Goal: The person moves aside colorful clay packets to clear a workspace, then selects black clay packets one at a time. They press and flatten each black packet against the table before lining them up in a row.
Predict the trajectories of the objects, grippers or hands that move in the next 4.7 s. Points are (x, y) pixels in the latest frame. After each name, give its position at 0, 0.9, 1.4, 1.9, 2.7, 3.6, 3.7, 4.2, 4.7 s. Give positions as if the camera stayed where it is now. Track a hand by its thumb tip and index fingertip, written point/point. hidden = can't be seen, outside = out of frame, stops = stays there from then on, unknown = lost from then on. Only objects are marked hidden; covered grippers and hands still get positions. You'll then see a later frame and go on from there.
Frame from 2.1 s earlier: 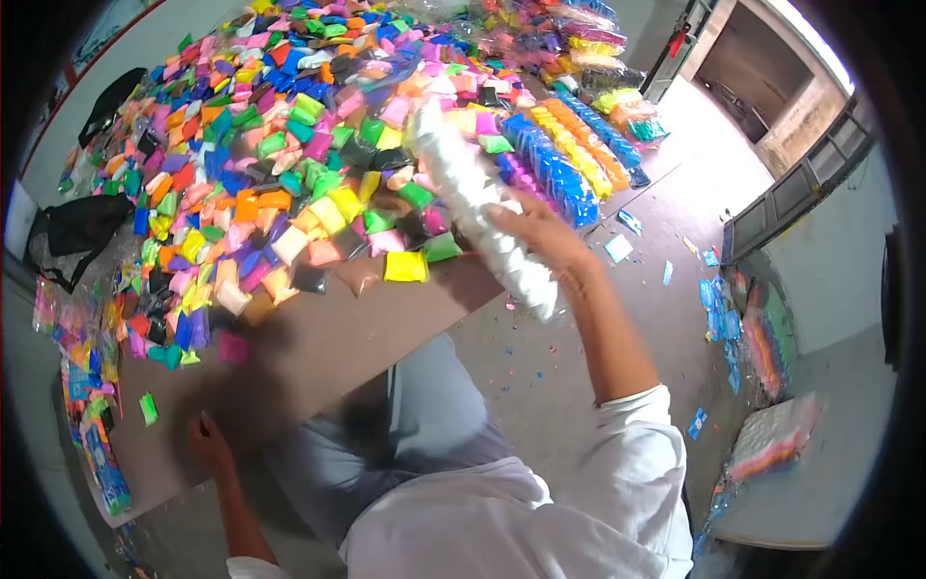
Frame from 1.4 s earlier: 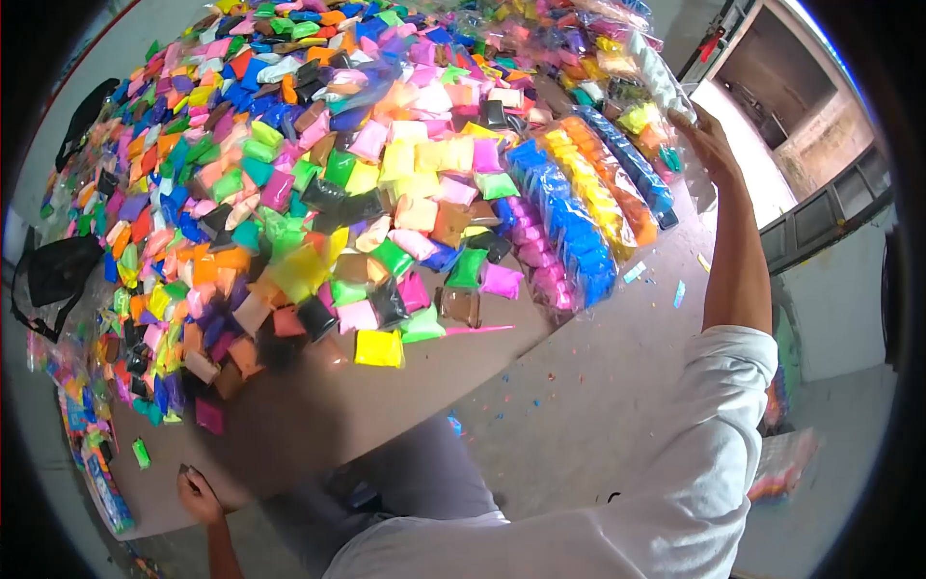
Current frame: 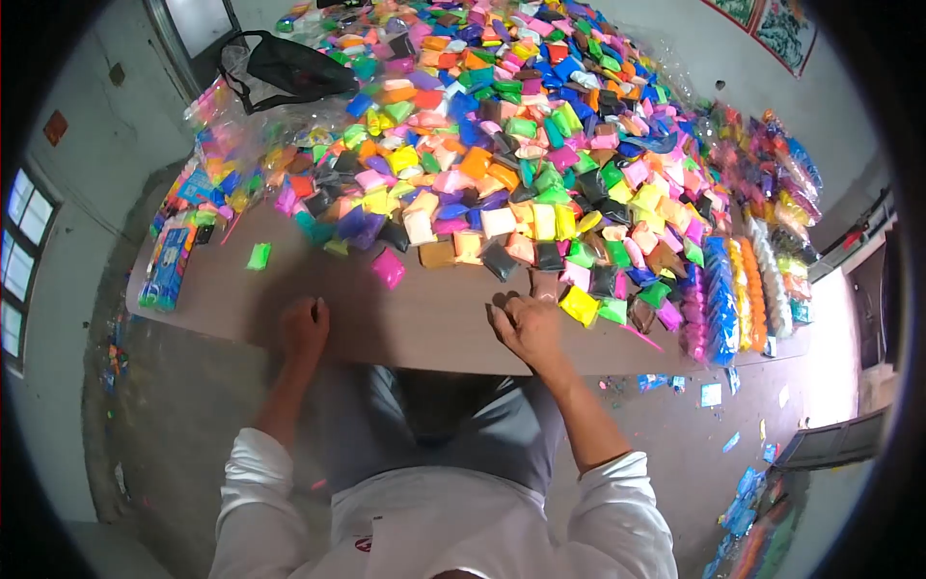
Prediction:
yellow clay packet: (580, 305) (580, 305) (577, 299) (572, 301) (564, 297) stops
left hand: (321, 301)/(314, 311) (331, 302)/(324, 312) (328, 298)/(318, 314) (328, 297)/(320, 312) (329, 297)/(320, 311) (329, 299)/(320, 314) (328, 299)/(319, 315) (363, 274)/(353, 283) (362, 275)/(354, 283)
right hand: (497, 312)/(506, 308) (494, 316)/(508, 321) (561, 316)/(572, 300) (556, 319)/(569, 308) (552, 318)/(562, 304) stops

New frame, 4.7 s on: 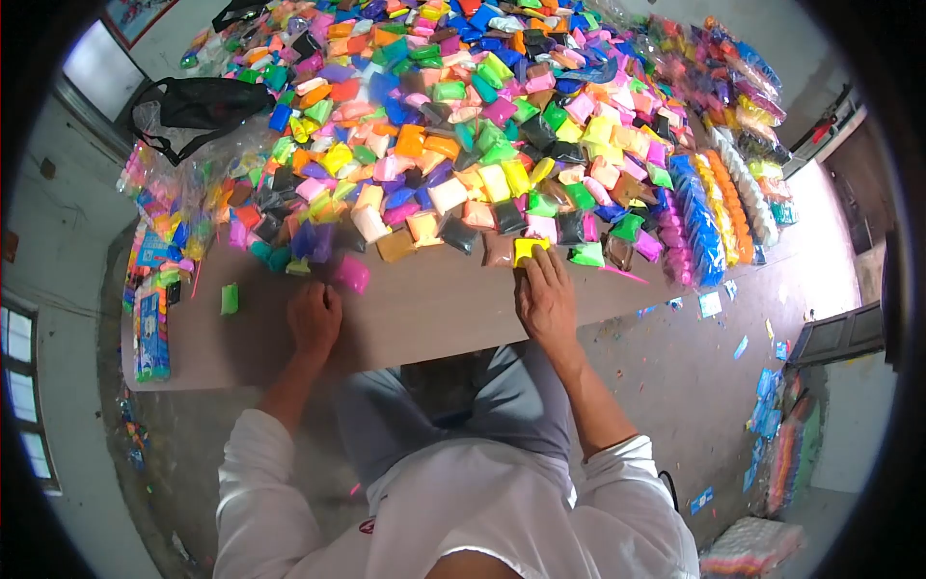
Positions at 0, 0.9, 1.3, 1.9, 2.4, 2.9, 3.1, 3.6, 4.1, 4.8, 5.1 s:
blue clay packet: (304, 240) (304, 240) (304, 240) (304, 240) (304, 240) (304, 237) (314, 187) (319, 177) stops
purple clay packet: (321, 243) (321, 243) (321, 243) (321, 243) (321, 243) (321, 243) (335, 224) (373, 178) stops
left hand: (329, 288)/(324, 298) (330, 286)/(325, 294) (328, 289)/(324, 295) (329, 288)/(324, 292) (329, 282)/(322, 293) (329, 289)/(323, 290) (329, 289)/(324, 291) (314, 282)/(310, 282) (316, 267)/(311, 264) (317, 268)/(313, 268) (314, 270)/(312, 273)
right hand: (526, 278)/(529, 260) (524, 279)/(526, 260) (527, 281)/(529, 264) (485, 280)/(496, 248) (395, 231)/(404, 205) (316, 255)/(298, 220) (322, 201)/(315, 179) (320, 257)/(298, 226) (310, 200)/(299, 168) (299, 123)/(290, 91) (335, 127)/(329, 109)

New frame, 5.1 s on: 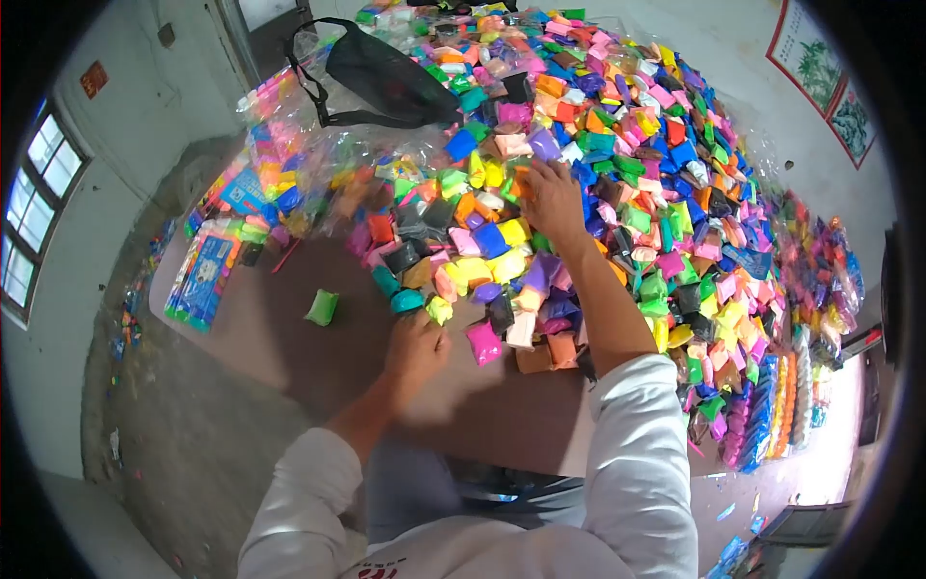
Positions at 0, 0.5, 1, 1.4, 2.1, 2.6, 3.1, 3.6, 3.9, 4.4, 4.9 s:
clear plastic bag with a black packet: (514, 98) (514, 98) (514, 98) (512, 93) (584, 141) (596, 154) (596, 189) stops
black clay packet: (411, 216) (411, 216) (411, 216) (411, 216) (411, 216) (411, 216) (403, 226) (536, 288) (519, 383) (519, 384) (538, 403)
left hand: (442, 334)/(437, 335) (441, 334)/(434, 338) (439, 333)/(430, 338) (439, 338)/(433, 340) (439, 336)/(431, 337) (437, 335)/(429, 334) (440, 336)/(434, 337) (443, 334)/(437, 336) (433, 333)/(426, 338) (392, 390)/(386, 397) (393, 389)/(387, 398)
right hand: (524, 197)/(527, 174) (622, 207)/(615, 206) (580, 119)/(585, 109) (530, 120)/(534, 118) (599, 147)/(597, 150) (606, 134)/(606, 127) (395, 259)/(384, 235) (536, 291)/(526, 283) (511, 404)/(519, 385) (518, 392)/(542, 371) (530, 410)/(545, 385)

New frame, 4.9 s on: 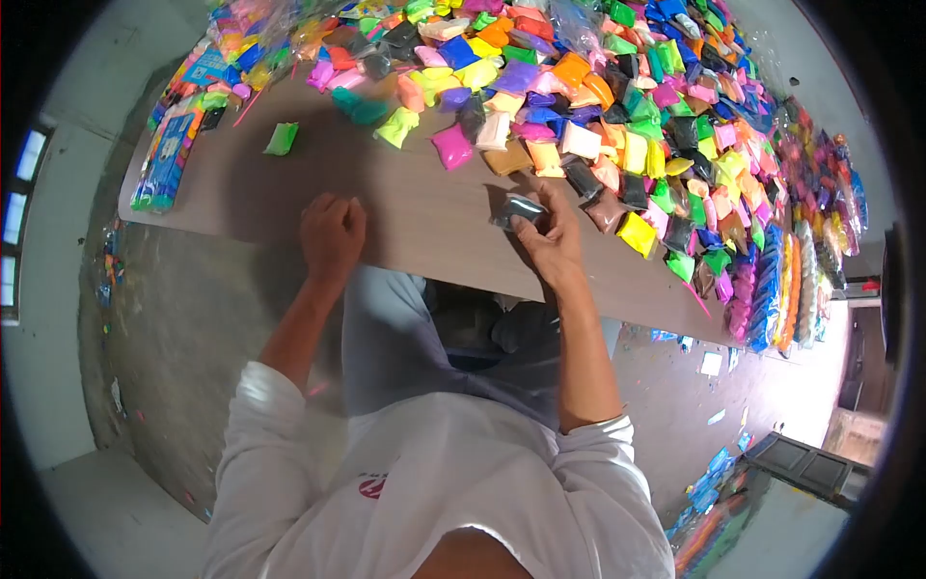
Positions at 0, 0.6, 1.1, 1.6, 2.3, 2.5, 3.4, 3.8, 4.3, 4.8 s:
black clay packet: (521, 213) (489, 223) (480, 226) (483, 228) (470, 222) (475, 226) (459, 217) (465, 220) stops
left hand: (353, 204)/(347, 217) (355, 201)/(343, 221) (399, 218)/(396, 228) (436, 216)/(429, 224) (440, 219)/(431, 224) (452, 232)/(435, 228) (445, 230)/(440, 225) (453, 237)/(446, 224) (455, 239)/(446, 227) (453, 236)/(437, 236)
right hand: (510, 213)/(527, 184) (490, 250)/(496, 224) (491, 251)/(490, 223) (506, 238)/(507, 209) (472, 240)/(486, 204) (465, 244)/(479, 207) (462, 224)/(456, 207) (464, 221)/(462, 206) stops

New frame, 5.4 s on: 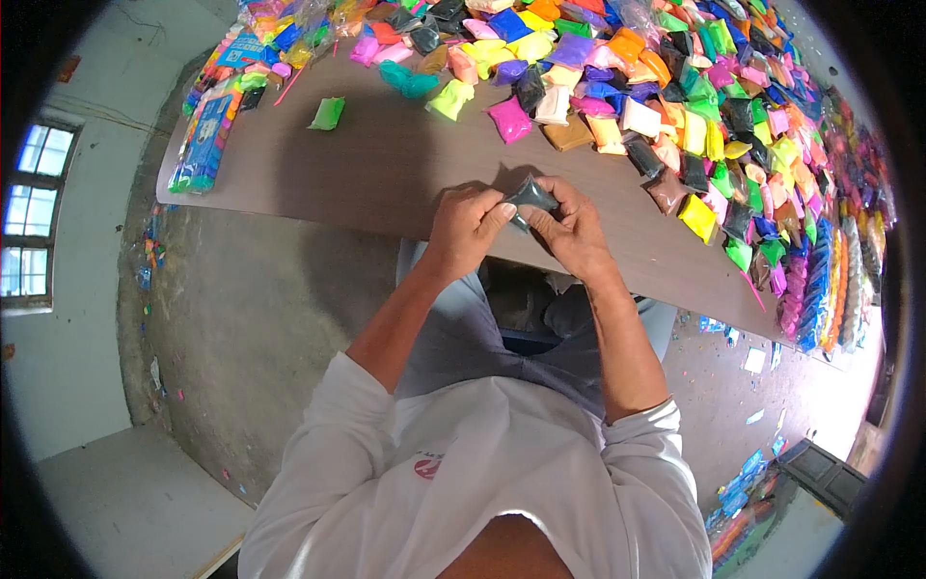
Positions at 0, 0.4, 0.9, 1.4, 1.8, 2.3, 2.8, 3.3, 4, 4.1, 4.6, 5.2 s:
black clay packet: (530, 201) (529, 202) (526, 200) (527, 194) (529, 197) (529, 199) (528, 194) (530, 198) (519, 191) (512, 191) (489, 185) (382, 135)
left hand: (513, 207)/(496, 209) (514, 214)/(503, 211) (512, 209)/(500, 210) (509, 207)/(496, 209) (512, 207)/(496, 212) (513, 210)/(496, 213) (510, 205)/(502, 205) (512, 209)/(501, 209) (487, 201)/(477, 211) (472, 192)/(462, 202) (394, 169)/(384, 184) (390, 174)/(386, 182)
right hand: (521, 210)/(524, 189) (526, 200)/(522, 185) (525, 205)/(522, 188) (526, 206)/(521, 186) (522, 200)/(518, 187) (522, 199)/(517, 184) (526, 201)/(524, 183) (526, 199)/(523, 182) (526, 191)/(532, 169) (522, 190)/(527, 166) (496, 217)/(488, 182) (388, 153)/(387, 129)

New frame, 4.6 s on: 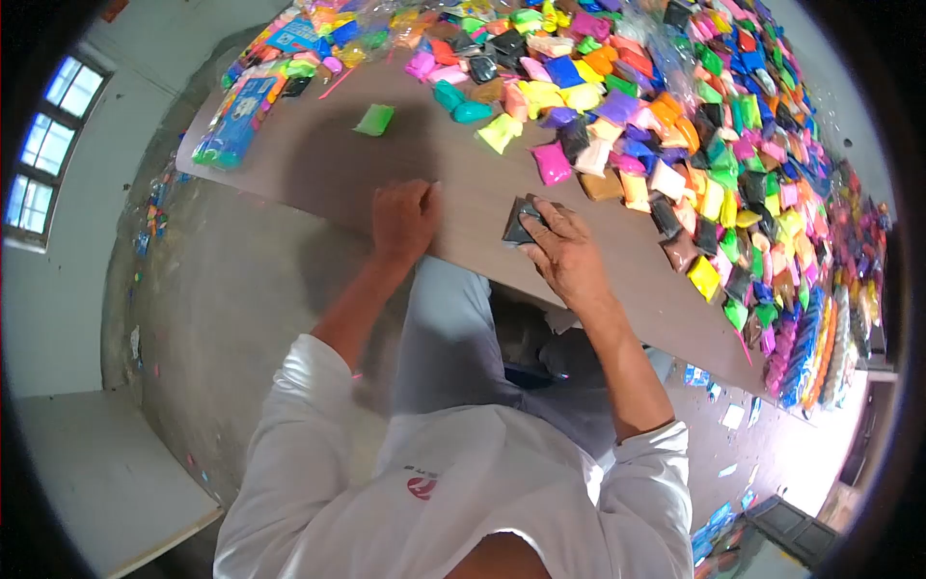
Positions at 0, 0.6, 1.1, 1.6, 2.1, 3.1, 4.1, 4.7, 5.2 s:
black clay packet: (524, 221) (429, 153) stops
black clay packet: (573, 139) (573, 139) (572, 135) (569, 209) (556, 242) (565, 234) (568, 232) (462, 160) (459, 163)
left hand: (437, 188)/(423, 201) (432, 192)/(425, 199) (431, 192)/(424, 199) (531, 216)/(514, 232) (563, 247)/(551, 237) (556, 251)/(548, 241) (546, 238)/(536, 248) (447, 215)/(442, 219) (451, 221)/(448, 222)
right hand: (527, 252)/(526, 218) (434, 172)/(437, 148) (570, 140)/(596, 129) (577, 221)/(575, 210) (568, 232)/(563, 225) (583, 231)/(576, 222) (578, 229)/(569, 237) (466, 185)/(466, 172) (484, 190)/(465, 165)

